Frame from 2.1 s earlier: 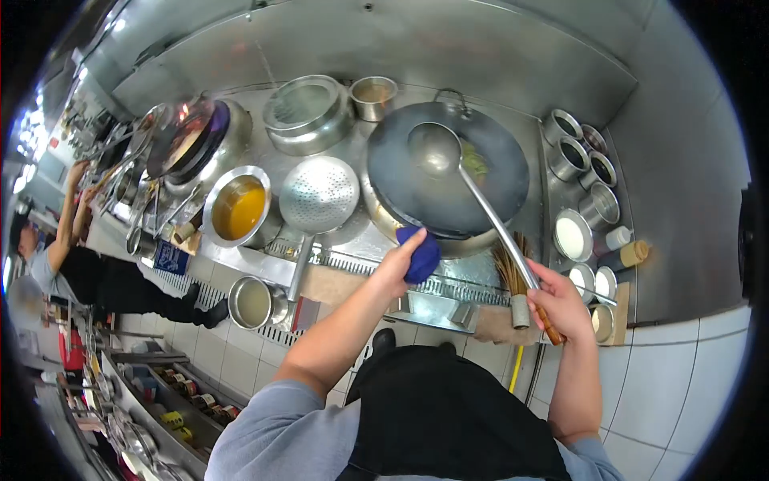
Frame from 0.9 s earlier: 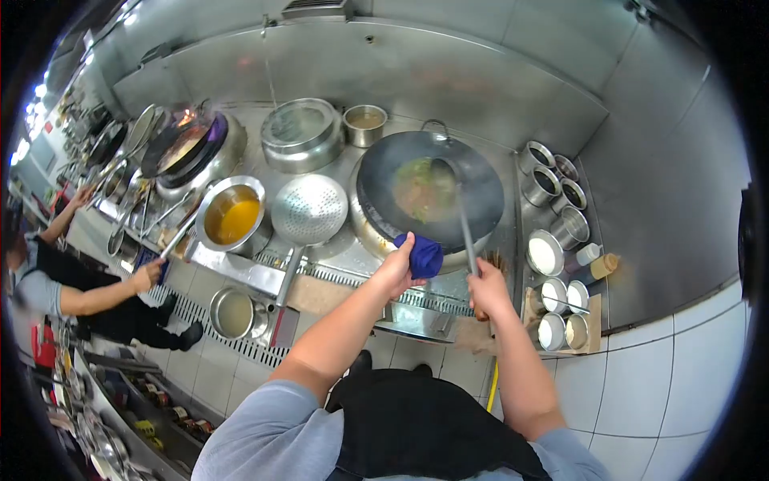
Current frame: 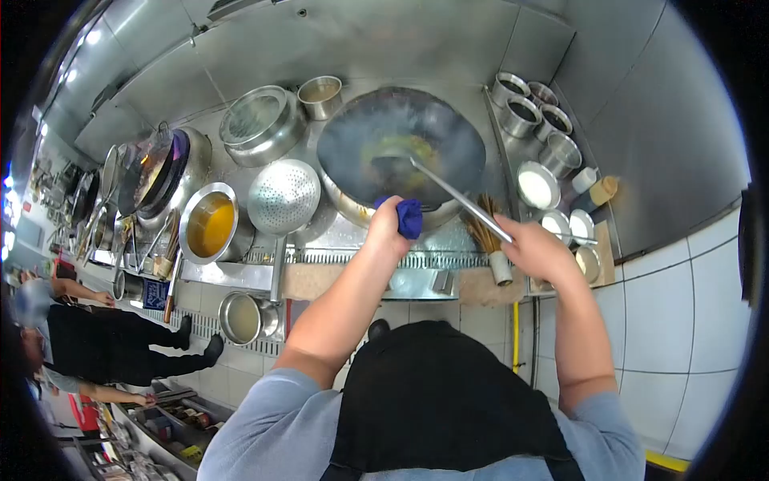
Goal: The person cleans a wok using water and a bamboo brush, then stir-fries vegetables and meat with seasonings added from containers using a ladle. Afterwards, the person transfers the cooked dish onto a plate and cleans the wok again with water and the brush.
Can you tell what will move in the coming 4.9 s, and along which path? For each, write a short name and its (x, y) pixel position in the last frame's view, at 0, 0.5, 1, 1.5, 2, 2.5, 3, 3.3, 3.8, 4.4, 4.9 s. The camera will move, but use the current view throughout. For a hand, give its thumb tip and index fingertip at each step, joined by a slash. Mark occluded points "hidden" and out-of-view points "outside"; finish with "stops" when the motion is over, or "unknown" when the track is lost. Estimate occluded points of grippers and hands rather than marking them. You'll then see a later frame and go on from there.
black wok: (401, 149) (400, 146) (402, 166) (397, 157) (400, 158) (401, 149) (396, 151) (410, 157) (400, 167) (404, 168) (396, 174)
metal ladle with wooden handle: (454, 195) (456, 196) (463, 210) (458, 195) (453, 198) (453, 204) (489, 201) (463, 227) (437, 241) (437, 241) (445, 231)
blue cloth: (406, 216) (397, 212) (417, 233) (402, 237) (407, 242) (397, 219) (384, 223) (403, 277) (384, 268) (378, 271) (402, 267)
left hand: (401, 202)/(408, 204) (396, 190)/(399, 196) (411, 210)/(418, 215) (395, 213)/(398, 216) (402, 223)/(403, 223) (395, 200)/(398, 205) (382, 204)/(383, 207) (399, 259)/(397, 248) (382, 250)/(382, 254) (382, 249)/(384, 256) (407, 252)/(407, 252)
right hand: (508, 244)/(499, 214) (525, 261)/(517, 227) (536, 274)/(524, 242) (532, 263)/(520, 225) (522, 264)/(512, 230) (514, 267)/(507, 234) (513, 266)/(509, 244) (480, 268)/(474, 263) (472, 318)/(456, 317) (433, 300)/(428, 298) (474, 268)/(464, 275)

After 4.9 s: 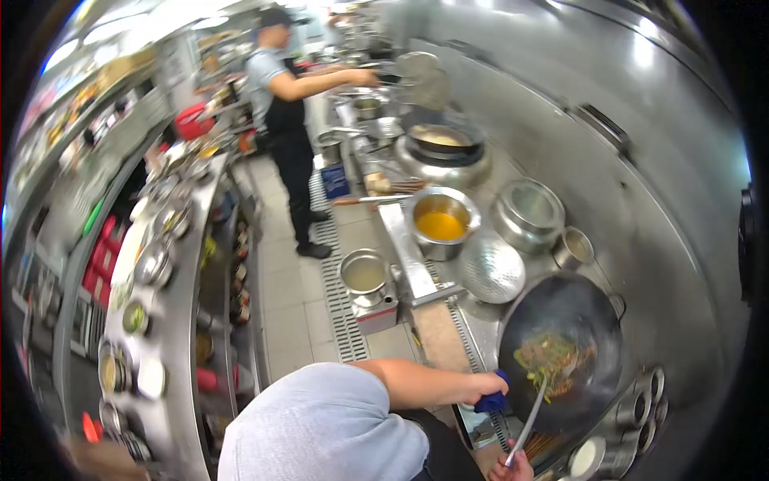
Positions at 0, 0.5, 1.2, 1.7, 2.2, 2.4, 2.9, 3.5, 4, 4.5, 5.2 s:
black wok: (561, 351) (449, 410) (169, 407) (186, 409) (191, 402) (187, 398) (179, 396) (197, 384) (211, 389) (235, 387) (188, 399)
metal ladle with wooden handle: (533, 411) (472, 429) (175, 409) (151, 399) (165, 390) (161, 390) (166, 379) (241, 395) (301, 399) (248, 423) (186, 399)
blue cloth: (491, 396) (404, 456) (206, 473) (213, 466) (217, 462) (213, 460) (203, 454) (214, 444) (226, 448) (248, 442) (206, 455)
left hand: (505, 393)/(505, 393) (415, 446)/(412, 450) (200, 461)/(201, 461) (207, 455)/(210, 457) (212, 451)/(214, 453) (208, 448)/(210, 450) (198, 442)/(200, 444) (209, 430)/(211, 432) (222, 436)/(224, 438) (242, 428)/(244, 427) (201, 442)/(202, 444)
right hand: (515, 448)/(505, 444) (486, 473)/(472, 471) (182, 454)/(177, 452) (159, 429)/(163, 428) (180, 427)/(175, 406) (180, 429)/(175, 407) (170, 425)/(170, 416) (254, 452)/(252, 433) (311, 464)/(313, 438) (256, 473)/(254, 466) (182, 439)/(180, 433)

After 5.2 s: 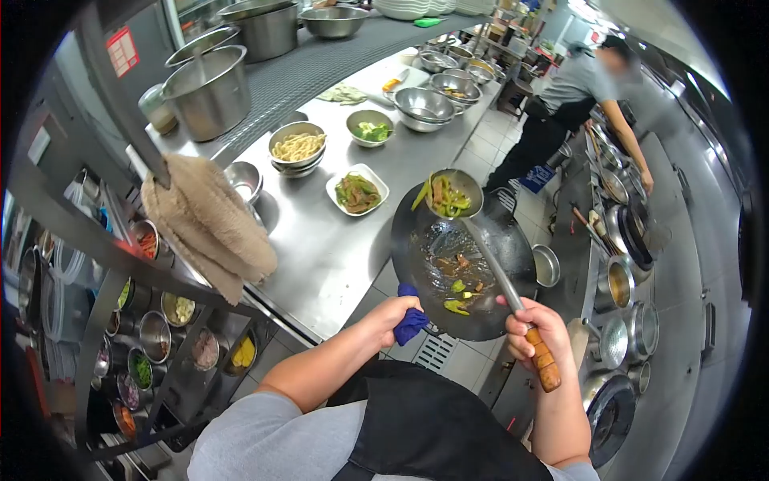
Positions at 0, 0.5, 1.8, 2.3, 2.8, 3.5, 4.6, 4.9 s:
black wok: (464, 262) (445, 258) (440, 238) (461, 265) (476, 268) (473, 269) (469, 261) (453, 259)
metal ladle with wooden handle: (493, 267) (398, 227) (522, 281) (474, 298) (514, 345) (523, 351) (507, 333) (481, 300)
blue cloth: (410, 321) (397, 322) (398, 315) (419, 319) (425, 328) (417, 325) (417, 323) (406, 314)
left hand: (420, 305)/(419, 309) (408, 306)/(410, 309) (406, 297)/(407, 300) (428, 305)/(428, 305) (435, 314)/(435, 313) (427, 311)/(426, 312) (426, 310)/(427, 307) (414, 300)/(414, 300)
right hand: (523, 312)/(504, 301) (420, 278)/(412, 263) (534, 322)/(527, 314) (497, 345)/(480, 336) (525, 370)/(524, 373) (543, 390)/(540, 390) (518, 361)/(518, 363) (509, 343)/(489, 332)

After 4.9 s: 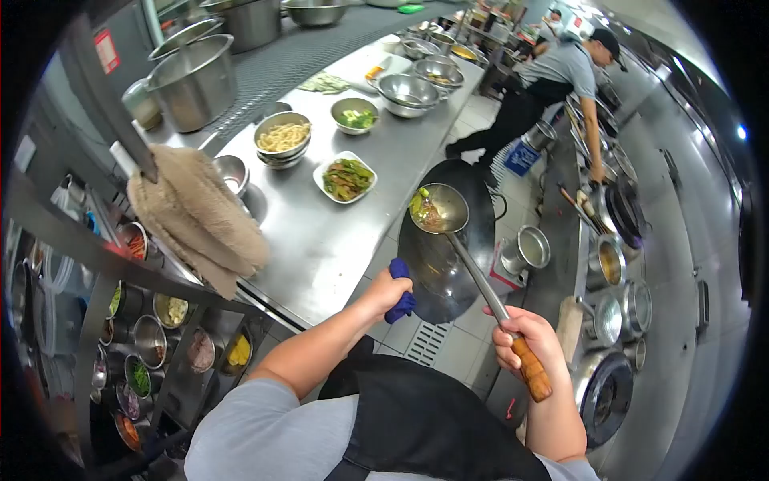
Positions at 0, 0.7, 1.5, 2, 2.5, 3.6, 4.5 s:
black wok: (446, 240) (428, 249) (435, 241) (521, 264) (598, 359) (609, 401) (609, 401)
metal ladle with wooden handle: (478, 279) (384, 206) (425, 204) (563, 320) (570, 408) (661, 365) (651, 320)
blue cloth: (401, 298) (377, 320) (386, 308) (479, 316) (584, 366) (586, 358) (575, 329)
left hand: (409, 284)/(409, 285) (384, 303)/(385, 304) (392, 291)/(393, 293) (494, 300)/(493, 302) (597, 364)/(593, 364) (588, 363)/(586, 358) (585, 327)/(586, 323)
right hand: (509, 321)/(489, 311) (416, 256)/(413, 225) (453, 251)/(435, 241) (529, 389)/(531, 392) (526, 444)/(527, 444) (650, 389)/(650, 390) (647, 329)/(646, 331)

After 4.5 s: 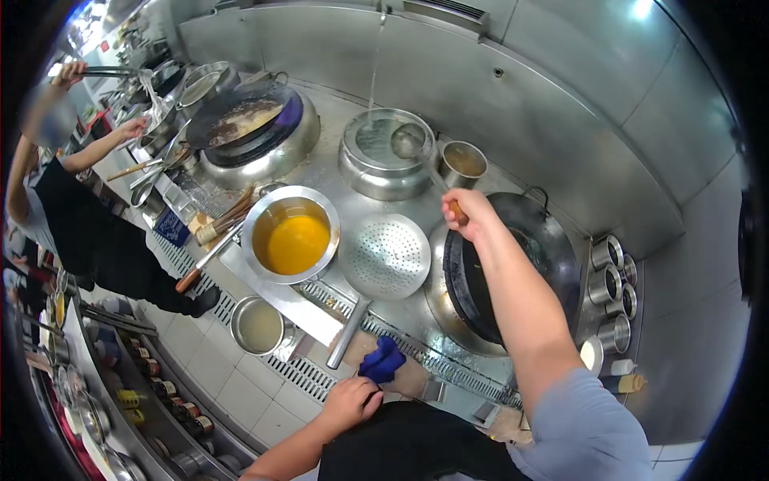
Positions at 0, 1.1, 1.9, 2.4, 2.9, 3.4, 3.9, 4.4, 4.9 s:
metal ladle with wooden handle: (433, 177) (585, 316) (425, 181) (497, 209) (577, 341) (573, 351) (502, 344) (470, 342) (489, 336)
bamboo wok brush: (534, 388) (534, 388) (534, 388) (534, 388) (534, 388) (534, 388) (536, 383) (612, 327) (515, 282)
left hand: (381, 396)/(376, 388) (444, 428)/(446, 421) (518, 361)/(517, 347) (419, 415)/(424, 407) (443, 420)/(444, 410) (478, 439)/(474, 424) (454, 387)/(446, 354) (432, 359)/(430, 344) (452, 376)/(440, 364)
right hand: (444, 195)/(447, 200) (594, 346)/(590, 344) (431, 202)/(433, 205) (540, 234)/(515, 233) (596, 370)/(584, 365) (559, 400)/(556, 391) (515, 415)/(537, 397) (609, 376)/(622, 345) (543, 302)/(538, 282)

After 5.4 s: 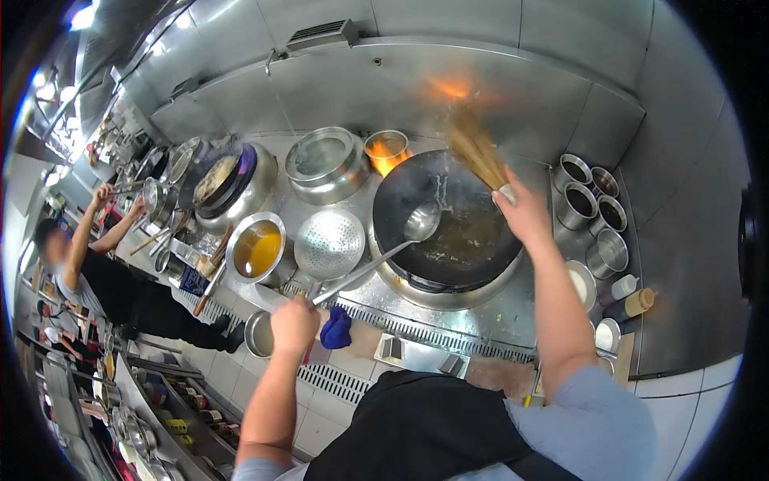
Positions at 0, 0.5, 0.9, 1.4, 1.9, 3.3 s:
metal ladle with wooden handle: (367, 269) (383, 276) (344, 240) (323, 286) (320, 292) (318, 291)
bamboo wok brush: (482, 154) (476, 211) (447, 212) (418, 250) (474, 210) (469, 187)
left hand: (310, 308)/(303, 306) (340, 340)/(331, 346) (326, 327)/(319, 332) (309, 349)/(303, 348) (304, 347)/(293, 333) (427, 313)/(432, 283)
right hand: (492, 200)/(497, 170) (501, 240)/(498, 207) (478, 260)/(480, 225) (433, 263)/(439, 262) (481, 230)/(483, 229) (478, 214)/(482, 211)

